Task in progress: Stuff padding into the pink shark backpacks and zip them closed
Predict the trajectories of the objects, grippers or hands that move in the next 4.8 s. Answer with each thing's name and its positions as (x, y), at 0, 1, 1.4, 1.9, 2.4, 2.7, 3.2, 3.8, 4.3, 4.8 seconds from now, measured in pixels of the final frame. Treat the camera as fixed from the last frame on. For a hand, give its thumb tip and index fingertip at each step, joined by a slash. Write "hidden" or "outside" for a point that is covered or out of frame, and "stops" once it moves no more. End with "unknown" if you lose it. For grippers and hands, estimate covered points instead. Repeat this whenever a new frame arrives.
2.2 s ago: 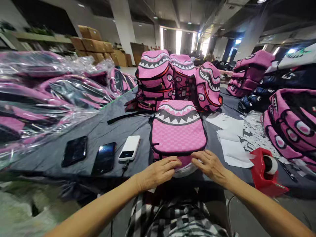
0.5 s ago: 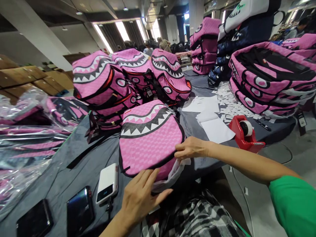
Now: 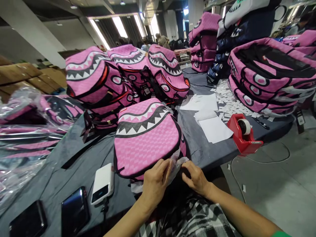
pink shark backpack: (149, 141) (149, 141) (149, 141) (149, 141) (145, 142) (139, 146) (140, 143) (148, 142) stops
white paper handle wrap: (175, 166) (179, 166) (180, 167) (157, 189) (157, 185) (163, 185) (159, 185) (159, 189) (177, 176) (168, 185)
left hand: (171, 163)/(173, 165) (179, 179)/(186, 170) (178, 182)/(183, 172) (168, 199)/(175, 189) (138, 182)/(140, 183) (135, 193)/(146, 184) (141, 185)/(142, 187) (139, 200)/(144, 199) (172, 177)/(165, 188) (169, 187)/(164, 197)
right hand: (184, 174)/(180, 169) (183, 159)/(177, 155) (186, 158)/(184, 161) (170, 180)/(168, 178) (171, 180)/(169, 177) (170, 191)/(166, 177) (169, 180)/(163, 175) (176, 183)/(174, 188) (182, 183)/(176, 187) (168, 187)/(170, 180)

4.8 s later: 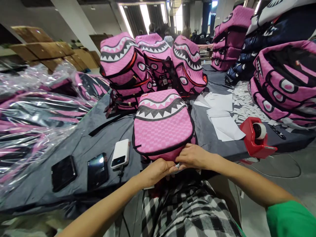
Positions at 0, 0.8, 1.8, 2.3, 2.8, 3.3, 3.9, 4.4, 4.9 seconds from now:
pink shark backpack: (163, 126) (163, 126) (168, 127) (168, 127) (165, 123) (162, 122) (164, 121) (168, 122) (168, 121)
white paper handle wrap: (178, 167) (182, 163) (199, 156) (198, 158) (195, 146) stops
strip of clear tape: hidden hidden hidden hidden hidden (273, 146) (273, 151) (204, 159) (194, 155)
left hand: (178, 168)/(172, 176) (188, 144)/(188, 167) (197, 163)/(197, 171) (196, 163)/(193, 173) (194, 153)/(191, 162) (194, 156)/(190, 158) (195, 155)/(191, 161) (201, 169)/(191, 161) (195, 152)/(191, 159)
right hand: (178, 168)/(180, 163) (187, 155)/(185, 157) (198, 147)/(202, 146) (199, 148)/(204, 146) (201, 134)/(199, 137) (280, 143)/(278, 145) (276, 148)/(280, 153) (205, 158)/(204, 163) (194, 154)/(195, 159)

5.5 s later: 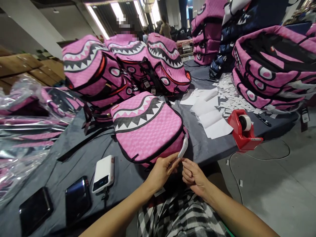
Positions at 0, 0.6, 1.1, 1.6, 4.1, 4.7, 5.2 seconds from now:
pink shark backpack: (149, 130) (149, 130) (150, 130) (154, 129) (164, 154) (161, 145) (163, 144)
white paper handle wrap: (182, 149) (183, 150) (173, 159) (170, 161) hidden hidden hidden
left hand: (180, 160)/(183, 156) (174, 171)/(182, 162) (134, 136)/(114, 132) (151, 153)/(159, 141) (98, 101)/(102, 107) (126, 96)/(125, 104) (133, 97)/(135, 102)
right hand: (182, 162)/(180, 162) (191, 159)/(186, 153) (184, 138)/(184, 138) (137, 138)/(138, 116) (135, 124)/(125, 122) (154, 160)/(156, 158) (161, 164)/(163, 162)

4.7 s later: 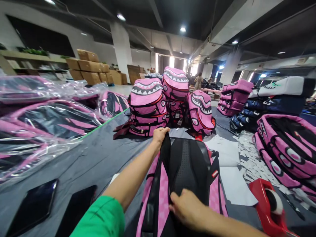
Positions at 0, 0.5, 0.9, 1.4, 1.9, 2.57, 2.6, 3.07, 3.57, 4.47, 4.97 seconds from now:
pink shark backpack: (184, 191) (184, 189) (182, 190) (187, 188) (185, 181) (191, 186) (191, 186) (194, 191) (184, 197) (183, 185) (182, 215)
right hand: (171, 206)/(173, 205) (178, 218)/(181, 215) (177, 211)/(179, 211) (213, 170)/(210, 171) (210, 147)/(210, 147) (218, 153)/(221, 152) (219, 151)/(222, 150) (219, 145)/(222, 144) (193, 139)/(196, 136) (192, 149)/(193, 143) (191, 161)/(190, 156)

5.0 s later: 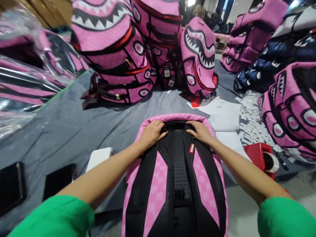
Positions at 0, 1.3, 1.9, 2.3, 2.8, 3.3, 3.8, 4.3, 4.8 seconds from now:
pink shark backpack: (176, 178) (174, 148) (170, 138) (172, 141) (172, 140) (175, 162) (169, 160) (172, 146) outside
white paper handle wrap: hidden (175, 197) (172, 190) (175, 192) (174, 193) (176, 236) (237, 218) (311, 196) outside
left hand: (167, 131)/(165, 128) (178, 130)/(179, 122) (181, 167)/(175, 166) (177, 155)/(179, 154) (171, 137)/(175, 131) (173, 162)/(174, 148) (176, 159)/(177, 144) unknown
right hand: (185, 130)/(184, 123) (180, 118)/(176, 113) (171, 139)/(169, 130) (172, 136)/(168, 132) (167, 172)/(164, 170) (181, 145)/(178, 138) (183, 142)/(184, 131) (212, 180)/(211, 180) outside

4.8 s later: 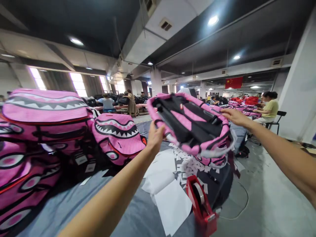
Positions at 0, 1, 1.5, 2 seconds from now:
pink shark backpack: (190, 124) (177, 120) stops
pink shark backpack: (118, 138) (118, 138) (113, 138) (50, 216)
left hand: (164, 126)/(160, 122) outside unknown
right hand: (217, 113)/(216, 114) (167, 143)/(165, 141) (132, 163)/(135, 161) outside

